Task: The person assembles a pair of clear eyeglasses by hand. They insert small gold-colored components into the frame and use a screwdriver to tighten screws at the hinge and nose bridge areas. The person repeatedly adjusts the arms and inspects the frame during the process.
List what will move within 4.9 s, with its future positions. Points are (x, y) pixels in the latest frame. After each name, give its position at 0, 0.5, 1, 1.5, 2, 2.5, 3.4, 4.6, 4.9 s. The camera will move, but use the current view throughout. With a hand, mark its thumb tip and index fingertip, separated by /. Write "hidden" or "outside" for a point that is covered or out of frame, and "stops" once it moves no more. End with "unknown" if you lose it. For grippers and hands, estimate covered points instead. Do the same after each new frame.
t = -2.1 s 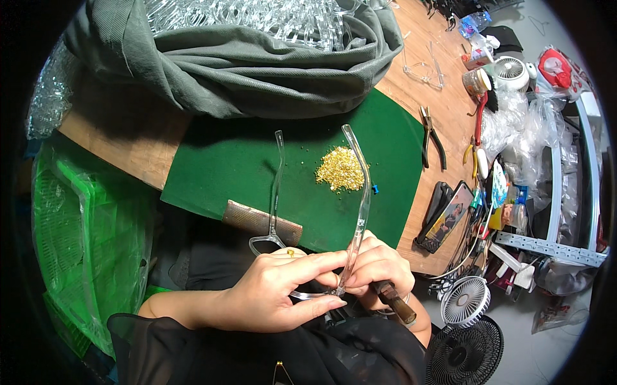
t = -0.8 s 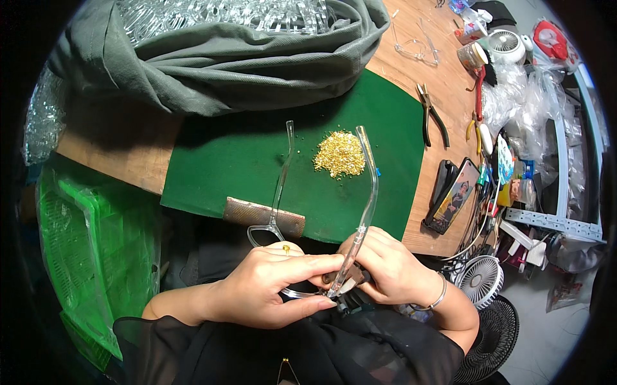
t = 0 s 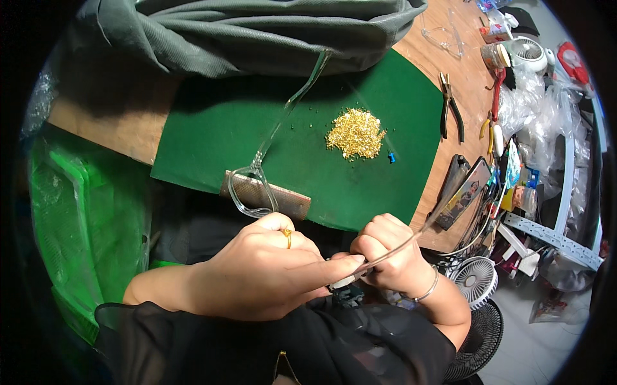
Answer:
clear eyeglass frame: (278, 219) (293, 233) (283, 223) (269, 201) (235, 215) (220, 233) (216, 249) (275, 231) (274, 239)
flat-jaw pliers with white pad: (357, 276) (361, 266) (356, 272) (377, 240) (302, 277) (305, 267) (299, 254) (355, 229) (340, 253)
left hand: (315, 290)/(345, 265) (328, 293)/(353, 257) (322, 294)/(347, 263) (300, 267)/(324, 184) (290, 251)/(268, 182) (278, 230)/(279, 205) (272, 221)/(269, 211) (316, 266)/(331, 203) (310, 276)/(336, 216)
right hand: (351, 256)/(361, 251) (352, 261)/(354, 239) (350, 265)/(357, 251) (360, 253)/(362, 238) (294, 305)/(276, 309) (302, 292)/(284, 302) (287, 264)/(287, 297) (334, 233)/(338, 221) (324, 268)/(322, 252)

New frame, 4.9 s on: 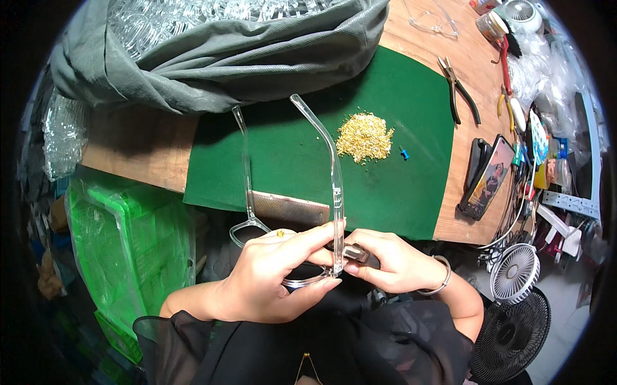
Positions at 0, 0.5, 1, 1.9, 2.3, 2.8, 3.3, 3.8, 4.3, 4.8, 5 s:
clear eyeglass frame: (289, 245) (293, 242) (166, 177) (160, 160) (156, 150) stops
clear eyeglass frame: hidden hidden hidden hidden outside (312, 222) (263, 226) (276, 196) (311, 218) (315, 226) (314, 225)
flat-jaw pliers with white pad: (362, 255) (354, 259) (404, 174) (417, 223) (421, 225) (430, 223) (412, 192) (371, 169) (408, 267) (420, 293) (422, 293)
left hand: (327, 278)/(341, 217) (320, 281)/(334, 217) (200, 159)/(191, 151) outside unknown
right hand: (346, 271)/(344, 256) (338, 282)/(353, 270) (382, 191)/(383, 188) (393, 207)/(391, 212) (395, 208)/(397, 207) (396, 241)/(386, 235) (393, 201)/(402, 198) (372, 182)/(376, 170) (356, 255)/(369, 251) (355, 277)/(366, 267) (356, 277)/(366, 269)

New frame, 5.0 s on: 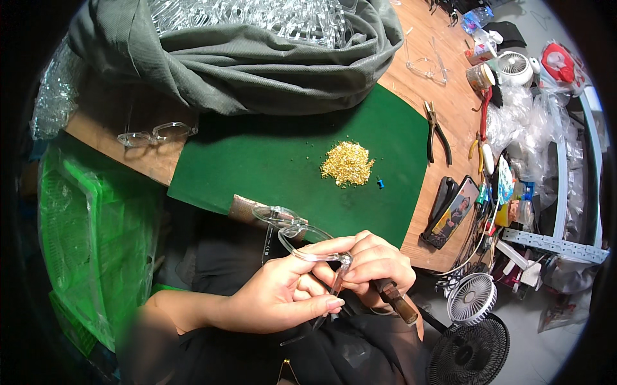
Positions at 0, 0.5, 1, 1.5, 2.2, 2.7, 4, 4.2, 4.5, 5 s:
clear eyeglass frame: (301, 234) (300, 237) (301, 242) (291, 241) (294, 250) (295, 240) (319, 225) (317, 225) (293, 204) (279, 192)
flat-jaw pliers with white pad: (395, 298) (392, 301) (388, 307) (394, 291) (346, 298) (349, 292) (351, 295) (349, 292) (359, 261) (346, 236)
left hand: (329, 307)/(344, 239) (332, 307)/(344, 243) (331, 309)/(349, 249) (319, 310)/(337, 248) (321, 311)/(337, 247) (323, 314)/(340, 254) (336, 314)/(357, 289) (335, 311)/(355, 286) (334, 302)/(343, 253) (314, 271)/(321, 238)
right hand: (336, 283)/(346, 277) (336, 279)/(349, 274) (333, 283)/(347, 276) (355, 276)/(358, 267) (330, 315)/(332, 306) (338, 305)/(346, 288) (343, 283)/(349, 278) (341, 281)/(349, 278) (360, 264)/(357, 243) (349, 240)/(347, 220)

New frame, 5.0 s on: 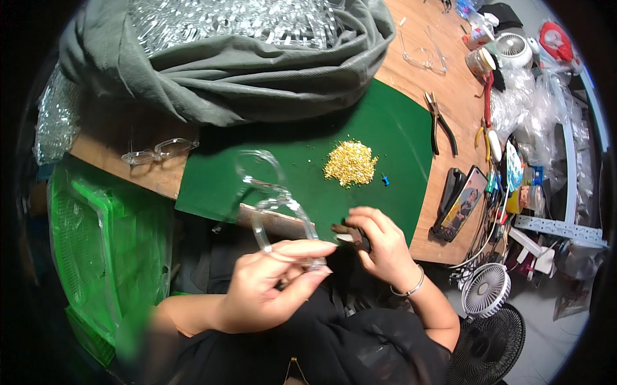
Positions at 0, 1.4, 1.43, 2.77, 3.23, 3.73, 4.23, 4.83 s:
clear eyeglass frame: (281, 200) (291, 228) (291, 227) (305, 247) stops
flat-jaw pliers with white pad: (354, 237) (364, 194) (374, 196) (400, 311) (397, 310) (387, 316) (388, 309) (391, 317)
left hand: (320, 275)/(325, 243) (333, 294)/(331, 221) (332, 295)/(330, 223) (336, 323)/(349, 254) stops
right hand: (358, 240)/(354, 221) (357, 203)/(359, 197) (359, 207)/(362, 202) (337, 294)/(351, 287) (332, 297)/(347, 287) (338, 296)/(344, 285) (335, 299)/(344, 284) (334, 301)/(345, 287)

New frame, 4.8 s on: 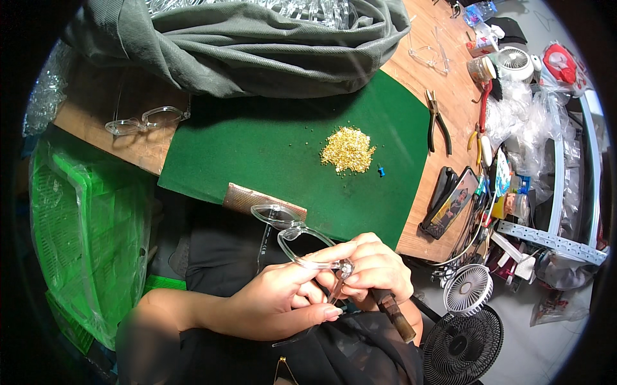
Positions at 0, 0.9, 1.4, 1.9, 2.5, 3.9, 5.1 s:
clear eyeglass frame: (299, 233) (295, 231) (295, 231) (293, 234) (291, 189) (264, 208) (298, 223)
flat-jaw pliers with white pad: (391, 311) (393, 306) (392, 306) (396, 298) (345, 250) (346, 188) (400, 295)
left hand: (327, 319)/(344, 243) (322, 316)/(340, 244) (322, 318)/(341, 245) (316, 315)/(337, 253) (314, 228)/(313, 158) (307, 289)/(303, 201) (332, 303)/(345, 231)
right hand: (331, 293)/(344, 278) (333, 288)/(344, 278) (332, 291)/(344, 278) (345, 280)/(354, 265) (344, 257)/(344, 238) (347, 195)/(351, 185) (337, 279)/(350, 270)

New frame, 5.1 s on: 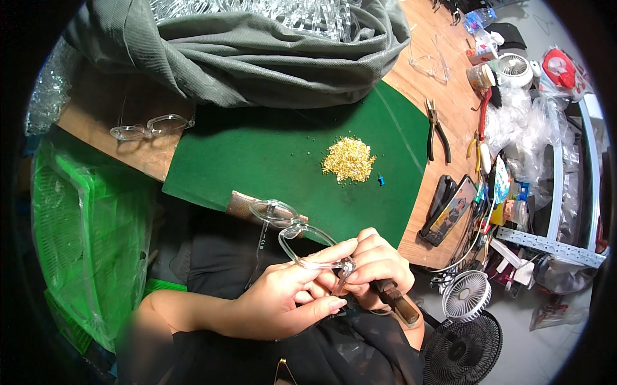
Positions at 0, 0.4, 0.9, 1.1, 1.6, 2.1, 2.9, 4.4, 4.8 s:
clear eyeglass frame: (299, 231) (295, 229) (292, 229) (293, 230) (291, 228) (297, 222) (308, 199) (281, 146) (283, 150)
flat-jaw pliers with white pad: (396, 299) (394, 294) (377, 281) (345, 285) (338, 290) (344, 294) (364, 219) (310, 207) (313, 200)
left hand: (331, 308)/(344, 238) (329, 309)/(341, 238) (317, 306)/(336, 247) (316, 305)/(337, 250) (317, 305)/(340, 262) (333, 311)/(352, 279) (338, 279)/(344, 198) (307, 239)/(312, 221) (295, 216)/(274, 151)
right hand: (336, 284)/(349, 276) (332, 284)/(345, 276) (352, 274)/(353, 258) (343, 285)/(339, 266) (338, 289)/(341, 274) (330, 282)/(343, 272) (345, 235)/(347, 224) (322, 219)/(335, 183) (324, 217)/(337, 184)

